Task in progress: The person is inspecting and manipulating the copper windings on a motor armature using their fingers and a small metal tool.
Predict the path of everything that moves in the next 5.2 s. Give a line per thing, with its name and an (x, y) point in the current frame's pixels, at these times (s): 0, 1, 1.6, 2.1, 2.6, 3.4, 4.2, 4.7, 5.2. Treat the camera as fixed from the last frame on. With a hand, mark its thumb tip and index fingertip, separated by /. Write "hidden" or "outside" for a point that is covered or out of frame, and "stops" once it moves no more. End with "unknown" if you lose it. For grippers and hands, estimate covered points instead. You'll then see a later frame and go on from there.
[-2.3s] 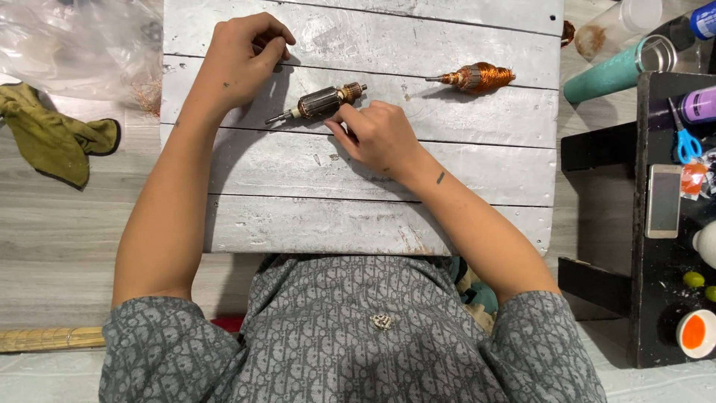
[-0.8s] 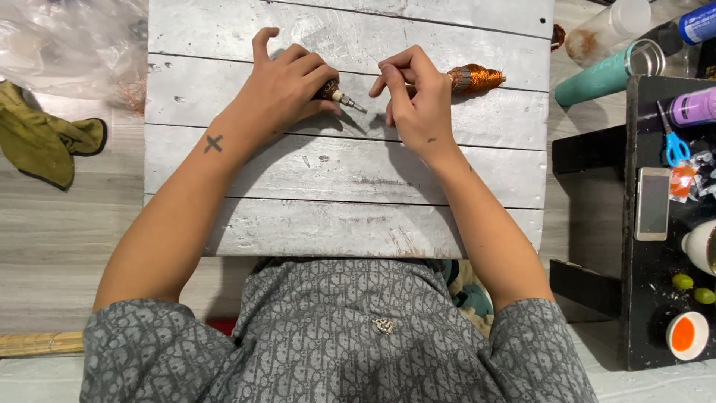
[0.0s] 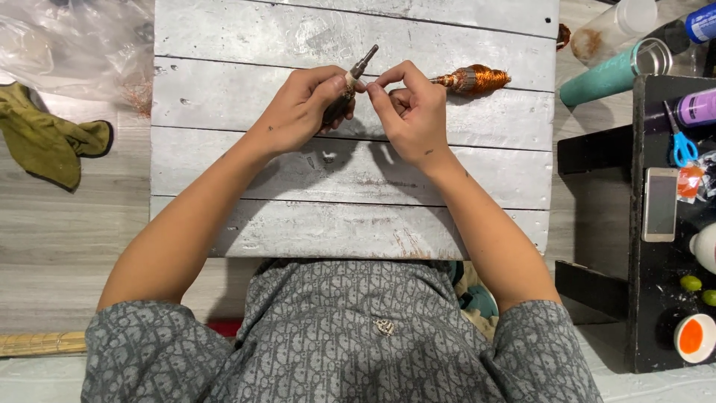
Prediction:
dark steel motor armature: (339, 103) (332, 100) (328, 102) (327, 105) (326, 106) (319, 114) (328, 120) (323, 118) (319, 130)
left hand: (347, 76)/(358, 100) (364, 101)/(354, 111) (360, 104)/(353, 114) (351, 91)/(339, 122) (353, 101)/(340, 122) (352, 119)/(353, 136) (357, 126)/(367, 118) (350, 92)/(360, 102) (352, 109)/(341, 111)
right hand: (371, 86)/(379, 94) (364, 95)/(376, 101) (359, 100)/(370, 107) (357, 104)/(370, 112) (356, 108)/(370, 113) (365, 101)/(364, 100) (369, 110)/(362, 110) (361, 109)/(360, 108) (370, 111)/(362, 111)

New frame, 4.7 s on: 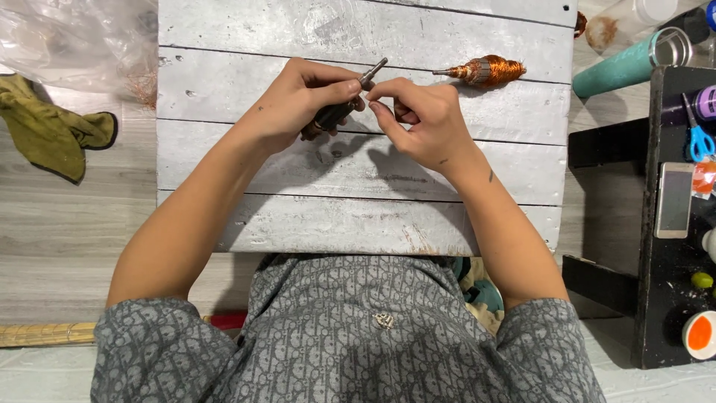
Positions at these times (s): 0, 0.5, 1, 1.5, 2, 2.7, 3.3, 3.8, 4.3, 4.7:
dark steel motor armature: (333, 113) (330, 126) (330, 138) (327, 122) (323, 116) (316, 127) (305, 116) (306, 153) (299, 117) (301, 140)
left hand: (363, 86)/(372, 97) (365, 105)/(354, 106) (362, 117)/(346, 120) (362, 101)/(346, 101) (349, 92)/(343, 98) (340, 125)/(337, 127) (324, 95)/(324, 100) (335, 151)/(333, 137) (318, 105)/(312, 86) (328, 133)/(343, 126)
right hand: (373, 104)/(372, 103) (382, 105)/(374, 106) (367, 115)/(372, 113) (378, 104)/(370, 107) (357, 114)/(358, 114) (358, 108)/(363, 113) (352, 120)/(351, 123) (362, 112)/(359, 113) (362, 128)/(358, 127) (376, 123)/(363, 123)

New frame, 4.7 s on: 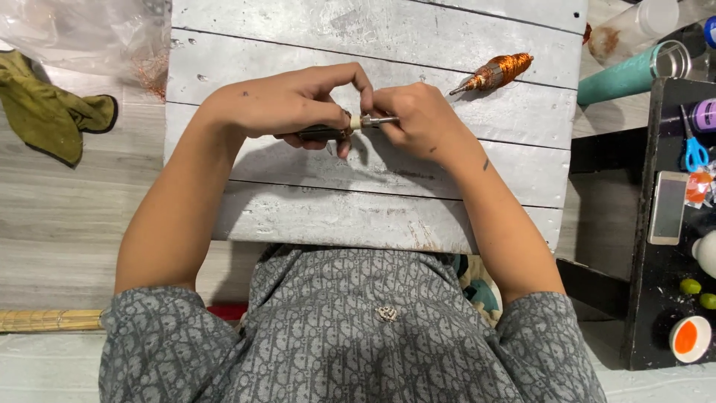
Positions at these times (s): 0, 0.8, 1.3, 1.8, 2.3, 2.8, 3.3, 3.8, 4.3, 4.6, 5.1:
dark steel motor armature: (320, 130) (303, 79) (303, 67) (299, 49) (311, 68) (312, 58) (299, 43) (297, 49) stops
thin copper wire strand: hidden hidden hidden hidden hidden (381, 45) (383, 40) (386, 36) (375, 53) (369, 62) (360, 78)
left hand: (350, 124)/(364, 118) (328, 61)/(337, 73) (324, 42)/(323, 43) (317, 50)/(323, 50) (334, 83)/(321, 66) (348, 57)/(352, 23) (339, 39)/(339, 43) outside outside (426, 84)/(395, 91) (314, 98)/(266, 88)
right hand: (390, 118)/(377, 117) (388, 111)/(379, 109) (382, 115)/(374, 114) (410, 79)/(400, 84) (425, 70)/(407, 76) (414, 77)/(399, 83) (416, 72)/(402, 78) (429, 63)/(415, 74) (414, 75)/(405, 81) (421, 93)/(409, 96) (428, 79)/(412, 80)

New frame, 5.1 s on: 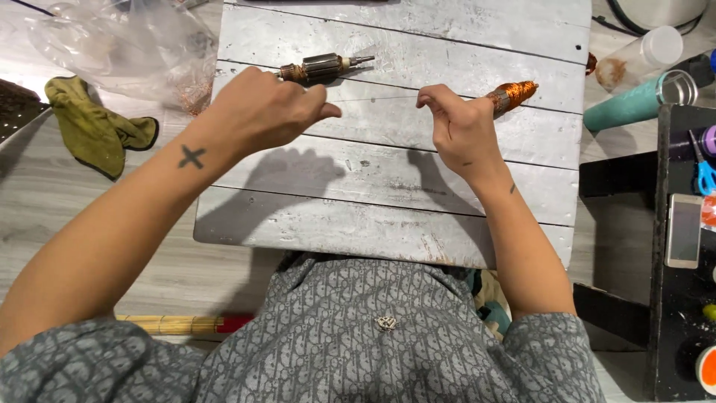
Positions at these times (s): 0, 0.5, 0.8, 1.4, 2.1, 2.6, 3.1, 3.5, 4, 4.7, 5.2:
dark steel motor armature: (322, 68) (322, 68) (322, 68) (322, 68) (331, 74) (372, 95) (371, 105) (363, 104) (363, 105) (364, 140) (360, 130)
thin copper wire strand: (375, 100) (352, 98) (350, 114) (346, 141) hidden hidden (407, 86) (400, 93) (401, 95) hidden hidden
left hand: (334, 117)/(292, 108) (282, 110)/(237, 107) (297, 134)/(255, 130) (335, 144)/(324, 142) (346, 91)/(319, 64) (405, 90)/(400, 80) (375, 71)/(404, 89) (376, 64)/(394, 93) (374, 75)/(396, 94) (384, 131)/(384, 155) (383, 114)/(377, 140)
right hand: (436, 101)/(422, 101) (438, 101)/(423, 102) (399, 125)/(402, 77) (353, 154)/(344, 144) (408, 105)/(396, 110) (440, 90)/(421, 81) (425, 91)/(414, 94) (412, 99)/(406, 107) (412, 98)/(406, 106) (410, 102)/(402, 105) (392, 124)/(386, 124)

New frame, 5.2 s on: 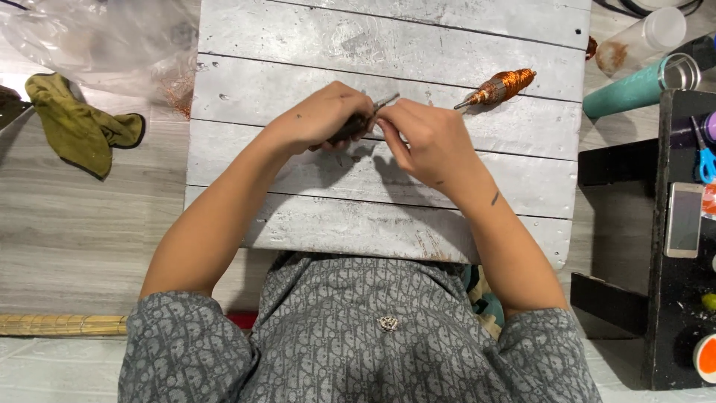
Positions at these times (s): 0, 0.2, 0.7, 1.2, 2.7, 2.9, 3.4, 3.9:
dark steel motor armature: (349, 127) (342, 115) (343, 151) (342, 132) (331, 151) (324, 139) (311, 124) (314, 121)
left hand: (373, 109)/(369, 136) (363, 96)/(366, 123) (367, 146)/(367, 172) (374, 112)/(368, 143) (353, 145)/(345, 166) (352, 128)/(338, 146) (339, 109)/(330, 133) (345, 103)/(348, 126)
right hand: (383, 120)/(377, 119) (384, 114)/(375, 115) (389, 111)/(381, 119) (380, 119)/(377, 124) (373, 137)/(372, 143) (369, 144)/(373, 148) (373, 139)/(364, 141) (385, 114)/(388, 123)

